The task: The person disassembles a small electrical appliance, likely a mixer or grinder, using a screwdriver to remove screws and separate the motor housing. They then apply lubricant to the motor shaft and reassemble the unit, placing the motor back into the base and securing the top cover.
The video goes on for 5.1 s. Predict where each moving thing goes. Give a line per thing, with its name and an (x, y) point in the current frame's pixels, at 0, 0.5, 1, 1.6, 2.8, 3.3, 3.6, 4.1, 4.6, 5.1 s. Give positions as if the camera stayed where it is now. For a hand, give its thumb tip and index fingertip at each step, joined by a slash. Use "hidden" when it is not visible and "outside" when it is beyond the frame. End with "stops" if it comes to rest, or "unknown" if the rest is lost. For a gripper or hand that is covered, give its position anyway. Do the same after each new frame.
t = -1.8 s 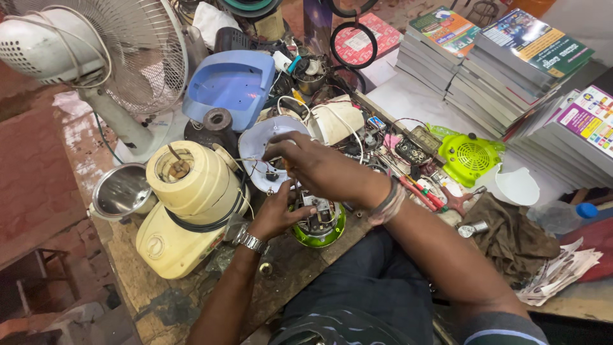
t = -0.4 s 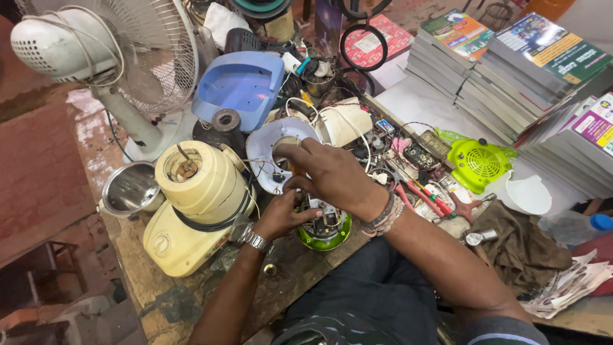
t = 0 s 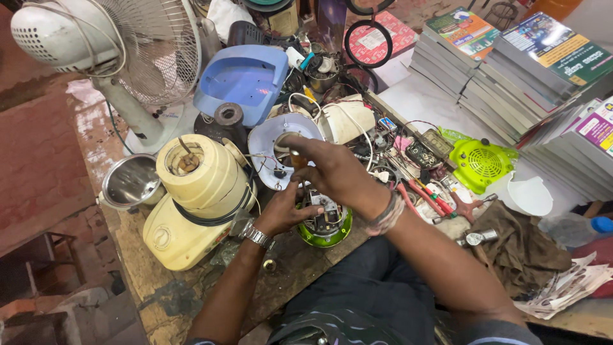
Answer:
amber screwdriver handle: (298, 161) (294, 168) hidden hidden (292, 162) (295, 162) (295, 163) (294, 158) (293, 168) (315, 179)
grey metal mixer motor: (325, 213) (325, 212) (324, 222) (325, 219) (321, 219) (324, 213) (320, 224) (323, 214) (325, 221) (321, 226)
left hand: (322, 212)/(304, 176) (321, 213)/(302, 176) (318, 215)/(311, 190) (322, 213)/(305, 184) (317, 211)/(303, 182) (322, 214)/(300, 174) (318, 213)/(299, 175) (321, 215)/(296, 172) (321, 215)/(303, 180) (318, 212)/(300, 173)
right hand: (298, 173)/(283, 139) (296, 179)/(270, 159) (284, 182)/(267, 158) (293, 183)/(279, 154) (306, 180)/(279, 150) (297, 173)/(274, 150) (299, 170)/(285, 138) (296, 173)/(276, 147) (290, 181)/(275, 157) (302, 179)/(279, 152)

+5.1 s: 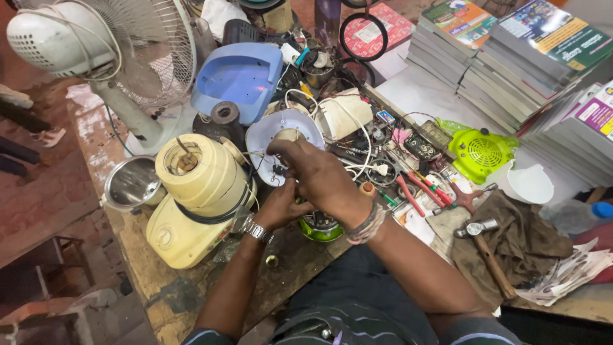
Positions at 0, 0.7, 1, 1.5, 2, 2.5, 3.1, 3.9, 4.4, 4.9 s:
amber screwdriver handle: (309, 173) (341, 188) (389, 217) (337, 254) (341, 272) (391, 253) (396, 253) (363, 268) (373, 253) (412, 218)
steel screwdriver shaft: hidden hidden (302, 214) (278, 210) (222, 179) (333, 233) (329, 238) (335, 261) (345, 250) (344, 232)
left hand: (317, 206)/(298, 169) (313, 209)/(295, 186) (320, 229)/(318, 221) (303, 223)/(322, 224) (245, 195)/(266, 193) (316, 243)/(322, 229) (307, 249)/(319, 233) (317, 266)/(331, 253) (334, 257)/(340, 247) (363, 228)/(371, 210)
right hand: (298, 174)/(274, 147) (334, 196)/(339, 170) (384, 218)/(403, 203) (330, 268)/(336, 242) (334, 284)/(332, 260) (379, 261)/(381, 234) (381, 260)/(382, 233) (359, 277)/(351, 254) (367, 265)/(369, 243) (406, 236)/(418, 194)

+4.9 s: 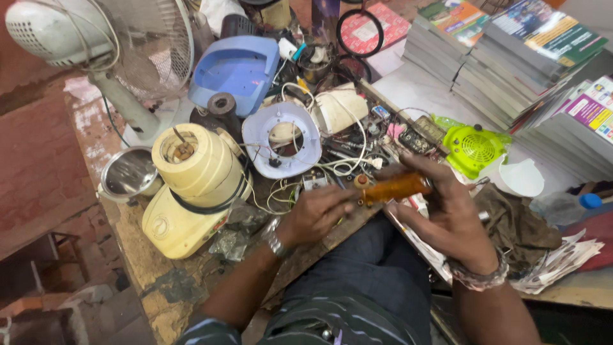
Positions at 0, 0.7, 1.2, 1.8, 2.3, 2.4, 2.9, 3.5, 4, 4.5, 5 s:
amber screwdriver handle: (395, 189) (340, 170) (336, 181) (340, 177) hidden hidden hidden hidden hidden (338, 169) (354, 140)
steel screwdriver shaft: (333, 212) (331, 188) hidden hidden hidden hidden hidden hidden hidden (336, 190) (337, 166)
grey metal mixer motor: (315, 185) (321, 213) (322, 216) hidden hidden hidden hidden hidden hidden (316, 215) (318, 202)
left hand: (352, 208)/(359, 191) (340, 210)/(333, 200) (340, 211)/(332, 202) (342, 210)/(334, 203) (336, 200)/(336, 189) (336, 206)/(331, 196) (335, 202)/(334, 193) (336, 207)/(335, 192) (335, 197)/(337, 190) (339, 206)/(335, 198) (341, 178)/(335, 171)
right hand: (389, 207)/(400, 164) (342, 183)/(323, 147) (340, 195)/(319, 175) (346, 183)/(335, 196) (343, 165)/(320, 176) (342, 158)/(323, 175) (346, 162)/(338, 184) (335, 172)/(333, 190) (335, 145)/(327, 153) (335, 147)/(330, 140) (342, 151)/(345, 108)

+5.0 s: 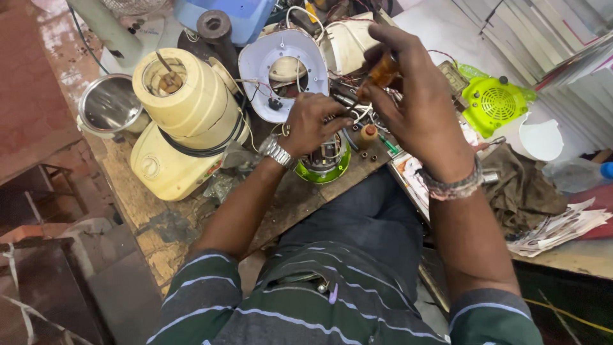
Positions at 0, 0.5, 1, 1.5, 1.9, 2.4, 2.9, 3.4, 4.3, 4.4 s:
amber screwdriver handle: (379, 75) (359, 65) (356, 63) (352, 72) (351, 70) (354, 68) (353, 62) (362, 34) hidden hidden
steel screwdriver shaft: (351, 108) (346, 99) (344, 99) (342, 103) (341, 102) (342, 100) (342, 98) hidden hidden hidden
grey metal mixer motor: (324, 149) (327, 142) (327, 142) (329, 142) (327, 140) (326, 141) (325, 140) (325, 123) stops
left hand: (351, 124)/(344, 115) (349, 115)/(340, 108) (348, 114)/(341, 108) (350, 117)/(338, 112) (351, 116)/(337, 113) (350, 115)/(336, 113) (348, 113)/(339, 108) (346, 104)/(341, 101) (338, 105)/(337, 100) (338, 105)/(336, 100)
right hand: (361, 89)/(375, 31) (352, 81)/(349, 34) (347, 77)/(349, 34) (349, 86)/(332, 51) (354, 92)/(335, 66) (354, 87)/(343, 71) (343, 78)/(341, 67) (367, 43)/(352, 58) (369, 24)/(349, 42) (354, 17)/(342, 40)

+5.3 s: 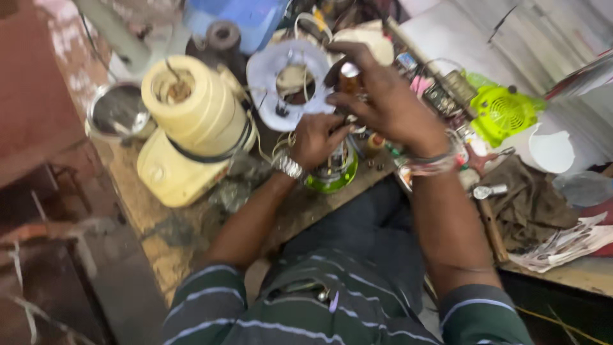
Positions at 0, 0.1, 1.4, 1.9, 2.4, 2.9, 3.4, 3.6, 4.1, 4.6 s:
amber screwdriver handle: (350, 80) (365, 77) (319, 141) (316, 146) hidden hidden hidden hidden hidden hidden
steel screwdriver shaft: hidden (349, 122) hidden hidden hidden hidden hidden hidden (307, 166) (313, 162)
grey metal mixer motor: (332, 160) (331, 165) (327, 174) (317, 160) stops
left hand: (352, 127)/(343, 125) (356, 131)/(350, 121) (319, 171)/(319, 159) (329, 195)/(326, 188) (357, 138)/(349, 112) (365, 160)/(359, 128) (374, 157)/(365, 126) (369, 164)/(373, 143) (316, 186)/(312, 181) (310, 173)/(307, 168)
right hand: (333, 96)/(332, 50) (347, 106)/(352, 48) (314, 157)/(296, 117) (312, 144)/(294, 122) (292, 114)/(281, 133) (300, 132)/(304, 150) (298, 118)/(301, 123) (313, 134)/(306, 142) (355, 115)/(343, 137) (340, 115)/(333, 140)

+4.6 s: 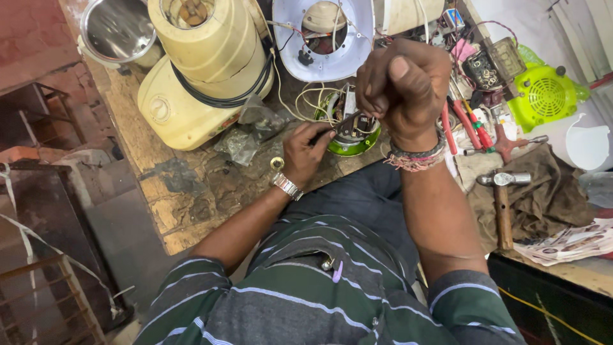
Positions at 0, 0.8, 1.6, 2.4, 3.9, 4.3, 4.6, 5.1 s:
amber screwdriver handle: hidden hidden hidden (371, 59) (469, 136) stops
grey metal mixer motor: (351, 117) hidden hidden hidden (366, 78) (377, 86) (379, 89) (378, 92)
left hand: (332, 133)/(330, 126) (328, 125)/(329, 117) (326, 123)/(326, 117) (332, 117)/(329, 105) (361, 96)/(347, 48) (374, 109)/(351, 38) (378, 110)/(350, 42) (376, 111)/(356, 45)
right hand: (406, 67)/(381, 99) (378, 54)/(360, 67) (347, 81)/(336, 97) (335, 68)/(341, 51) (381, 125)/(402, 92) (399, 127)/(409, 100) (405, 129)/(414, 104) (390, 135)/(403, 110)

